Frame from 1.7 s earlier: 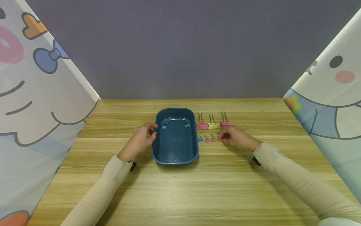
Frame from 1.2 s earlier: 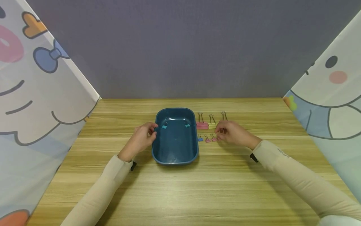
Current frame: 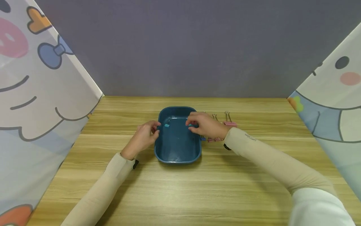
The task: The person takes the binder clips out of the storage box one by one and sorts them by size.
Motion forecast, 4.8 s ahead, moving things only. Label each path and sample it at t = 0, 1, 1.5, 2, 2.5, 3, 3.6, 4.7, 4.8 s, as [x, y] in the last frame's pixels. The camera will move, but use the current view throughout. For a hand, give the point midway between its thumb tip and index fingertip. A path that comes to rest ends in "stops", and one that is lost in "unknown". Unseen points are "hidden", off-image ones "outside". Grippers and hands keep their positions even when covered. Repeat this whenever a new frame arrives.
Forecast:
small teal binder clip: [191, 126] hidden hidden hidden [186, 129] [185, 129] [183, 127] [207, 130] [209, 131]
right hand: [187, 129] [186, 127] [188, 127] [186, 128] [185, 130] [186, 129] [182, 129] [209, 133] [212, 133]

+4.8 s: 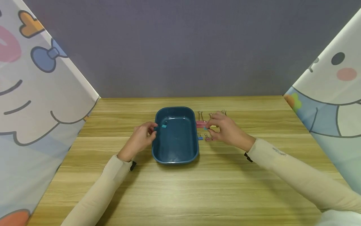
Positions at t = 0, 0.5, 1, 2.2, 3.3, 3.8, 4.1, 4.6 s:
small teal binder clip: [206, 129] [224, 132] [225, 136] hidden hidden hidden hidden hidden
right hand: [208, 131] [227, 135] [229, 139] [210, 130] [169, 126] [161, 125] [161, 124] [157, 121]

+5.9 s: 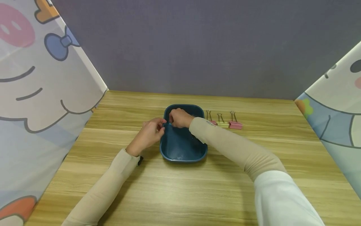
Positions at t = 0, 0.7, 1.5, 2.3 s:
small teal binder clip: [172, 124] [173, 123] [198, 117] hidden
right hand: [171, 125] [171, 125] [198, 118] unknown

